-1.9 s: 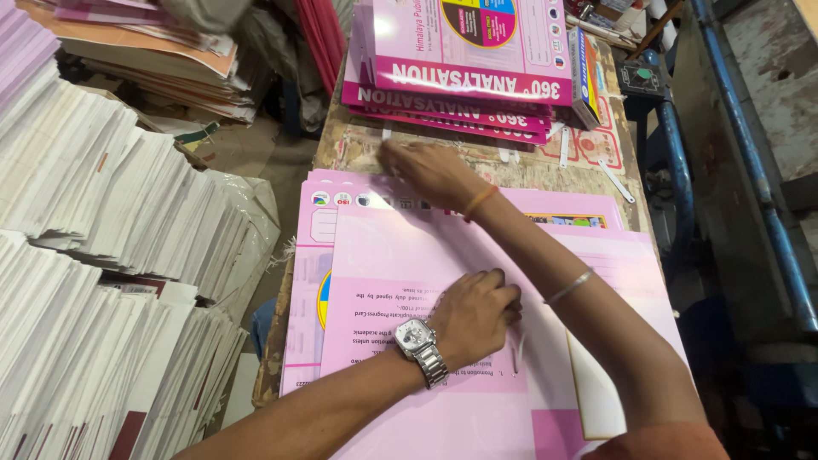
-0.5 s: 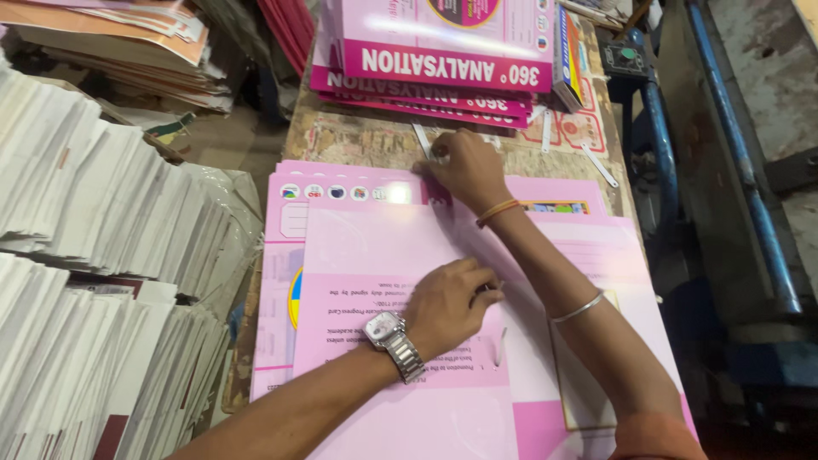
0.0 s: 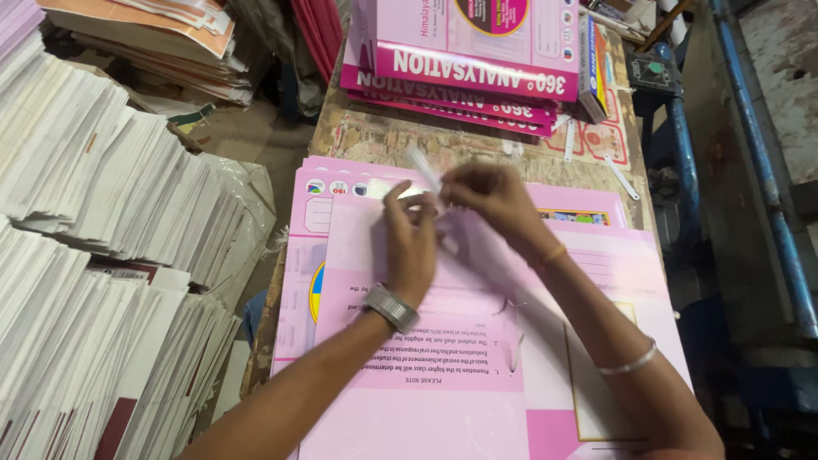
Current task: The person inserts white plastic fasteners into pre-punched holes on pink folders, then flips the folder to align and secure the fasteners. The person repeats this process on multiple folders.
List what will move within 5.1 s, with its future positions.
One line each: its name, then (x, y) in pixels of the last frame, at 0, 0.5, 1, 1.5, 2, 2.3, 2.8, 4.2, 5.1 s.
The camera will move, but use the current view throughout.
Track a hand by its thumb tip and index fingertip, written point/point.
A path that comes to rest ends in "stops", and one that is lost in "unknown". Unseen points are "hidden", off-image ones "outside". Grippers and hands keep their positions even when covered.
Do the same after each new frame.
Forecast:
white plastic fastener bar: (424, 171) (443, 216) (450, 215) (445, 216) (449, 204) (446, 197) (441, 201) (450, 209) (457, 203)
left hand: (429, 197)/(420, 186) (439, 198)/(448, 189) (442, 204)/(447, 186) (440, 205)/(443, 180) (445, 208)/(446, 201) (446, 207)/(448, 196) (442, 200)/(433, 187) (456, 211)/(444, 214) (459, 219)/(449, 214)
right hand: (446, 191)/(442, 183) (465, 137)/(466, 132) (467, 145)/(467, 137) (506, 142)/(511, 138) (474, 146)/(471, 143) (474, 147)/(474, 143) (491, 236)/(477, 227) (474, 237)/(472, 232) (473, 249)/(462, 236)

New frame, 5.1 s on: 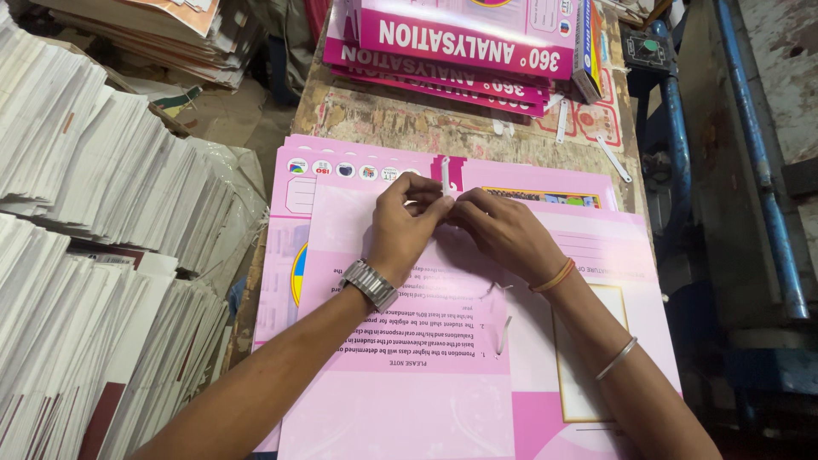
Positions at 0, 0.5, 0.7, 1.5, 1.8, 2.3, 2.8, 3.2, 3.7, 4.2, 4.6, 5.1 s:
white plastic fastener bar: (446, 181) (435, 179) (436, 179) (443, 180) (443, 180) (447, 185) (446, 234) (447, 258) (445, 264) (442, 230) (438, 201) (437, 217)
left hand: (449, 198)/(439, 193) (442, 193)/(431, 187) (442, 193)/(431, 187) (447, 197)/(437, 193) (449, 197)/(437, 191) (460, 199)/(457, 187) (478, 222)/(475, 214) (477, 236)/(480, 230) (471, 244)/(479, 236) (472, 232)/(468, 222) (464, 231)/(463, 210) (450, 244)/(452, 225)
right hand: (463, 229)/(451, 215) (461, 222)/(459, 208) (464, 222)/(461, 209) (457, 221)/(485, 194) (457, 216)/(485, 196) (468, 206)/(490, 195) (488, 224)/(525, 255) (495, 234)/(533, 269) (503, 234)/(504, 229) (492, 235)/(491, 226) (487, 239)/(477, 222) (480, 257)/(459, 234)

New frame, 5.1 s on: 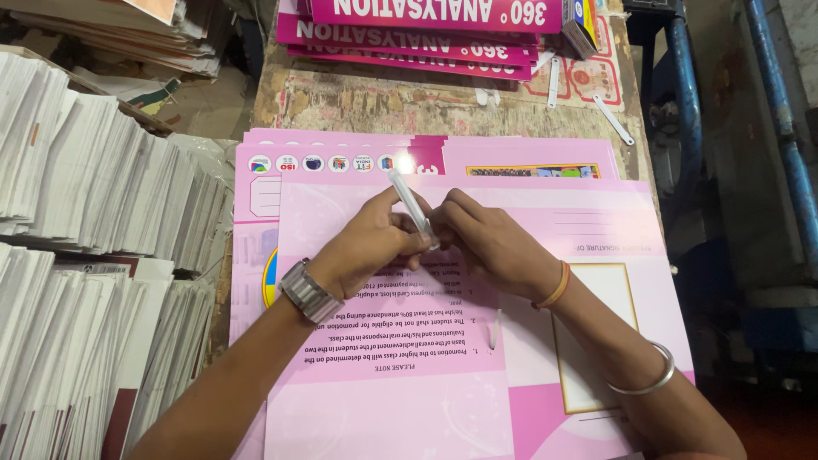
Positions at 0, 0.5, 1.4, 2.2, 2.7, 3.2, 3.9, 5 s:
white plastic fastener bar: (413, 208) (421, 223) (445, 218) (450, 250) (453, 260) (453, 270) (452, 269) (448, 254)
left hand: (430, 237)/(432, 214) (424, 241)/(434, 212) (416, 219)/(428, 184) (443, 219)/(440, 223) (438, 226)/(433, 230) (443, 227)/(438, 232) (444, 229)/(446, 229) (445, 232)/(440, 232)
right hand: (464, 248)/(437, 226) (450, 253)/(442, 240) (452, 242)/(449, 227) (458, 220)/(456, 214) (454, 223)/(453, 217) (461, 232)/(460, 215) (468, 228)/(470, 215) (459, 233)/(464, 220)

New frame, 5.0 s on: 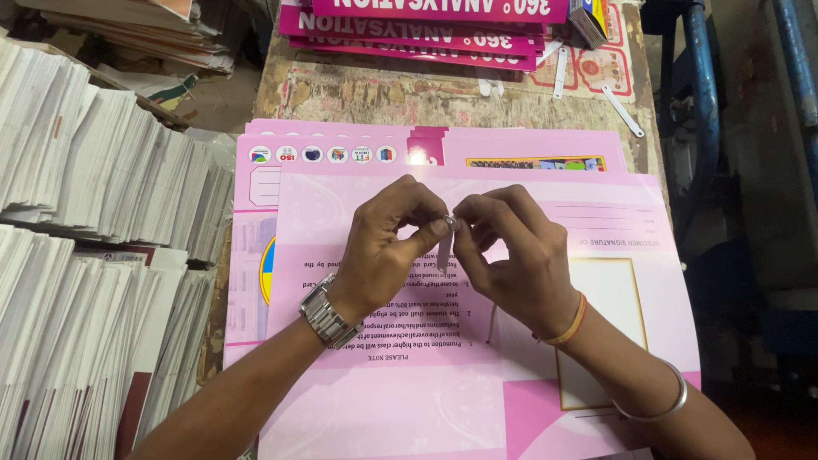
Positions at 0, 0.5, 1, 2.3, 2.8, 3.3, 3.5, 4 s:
white plastic fastener bar: (446, 245) (447, 243) (450, 249) (434, 234) (439, 231) (445, 234) (446, 170) (429, 176)
left hand: (443, 223)/(438, 223) (445, 232)/(448, 228) (447, 222)/(439, 228) (442, 205)/(431, 199) (441, 210)/(431, 207) (438, 211)/(428, 176) (409, 179)/(432, 176) (424, 178)/(432, 185)
right hand: (458, 224)/(463, 211) (462, 231)/(466, 212) (465, 222)/(461, 216) (453, 213)/(456, 210) (453, 211)/(450, 208) (452, 212)/(449, 198) (481, 174)/(484, 167) (465, 189)/(464, 177)

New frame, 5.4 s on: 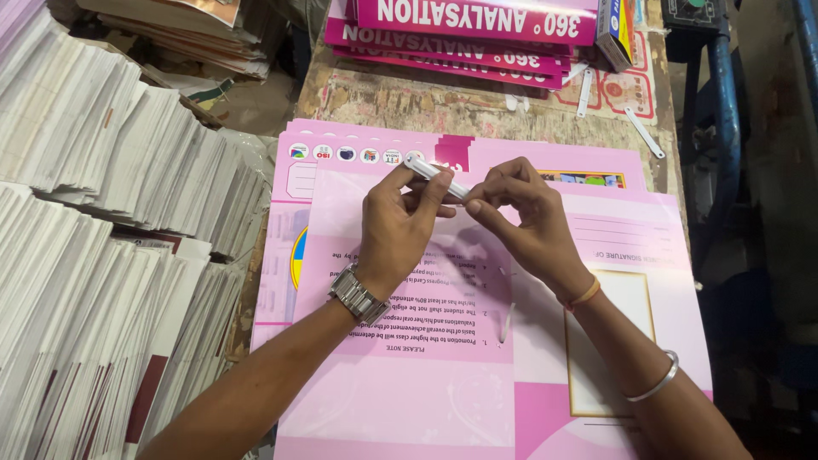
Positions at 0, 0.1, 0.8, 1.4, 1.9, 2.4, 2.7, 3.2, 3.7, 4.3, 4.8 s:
white plastic fastener bar: (438, 179) (437, 179) (443, 182) (449, 190) (448, 205) (438, 204) (441, 205) (443, 188) (451, 198) (440, 193) (438, 203)
left hand: (447, 174)/(451, 178) (447, 174)/(451, 177) (451, 181)/(456, 180) (477, 207)/(471, 193) (467, 213)/(466, 209) (468, 218)/(463, 213) (466, 219)/(461, 213) (465, 215)/(457, 209) (466, 220)/(461, 214) (407, 166)/(427, 157) (400, 162)/(425, 182)
right hand: (471, 210)/(470, 200) (469, 211)/(471, 197) (481, 196)/(488, 188) (483, 205)/(491, 195) (477, 221)/(492, 205) (480, 222)/(498, 205) (481, 228)/(487, 214) (481, 224)/(475, 211) (477, 226)/(477, 217) (473, 219)/(479, 209) (462, 231)/(466, 221)

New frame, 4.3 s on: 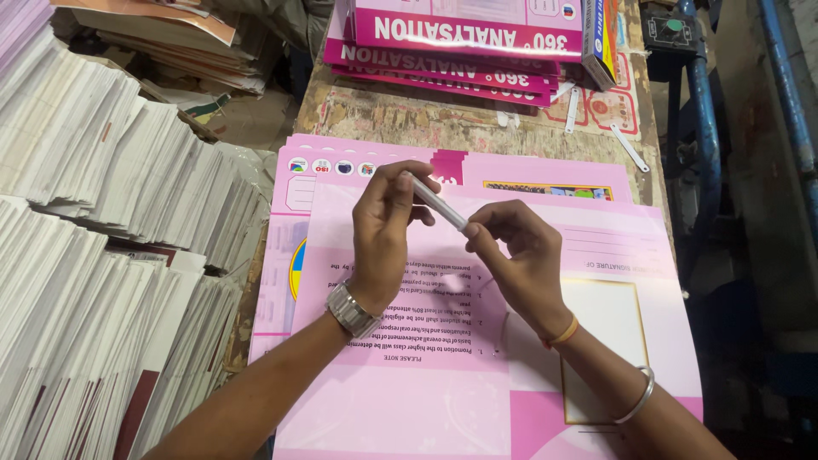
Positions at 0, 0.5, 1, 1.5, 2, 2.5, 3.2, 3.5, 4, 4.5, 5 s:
white plastic fastener bar: (438, 204) (437, 214) (419, 210) (426, 222) (426, 214) (452, 232) (518, 242) (509, 260) (514, 261) (506, 264) (519, 277)
left hand: (407, 179)/(425, 170) (400, 175)/(424, 194) (402, 192)/(403, 218) (398, 199)/(423, 199) (408, 194)/(420, 159) (445, 201)/(459, 187) (500, 270)/(502, 264) (496, 262)/(495, 255) (495, 271)/(500, 252) (491, 270)/(495, 258) (502, 277)/(500, 266)
right hand: (470, 230)/(476, 220) (460, 242)/(464, 232) (449, 256)/(452, 238) (446, 257)/(448, 243) (449, 255)/(454, 241) (455, 238)/(465, 220) (521, 265)/(521, 251) (503, 268)/(519, 254) (520, 263)/(526, 238) (505, 282)/(513, 251) (516, 292)/(525, 269)

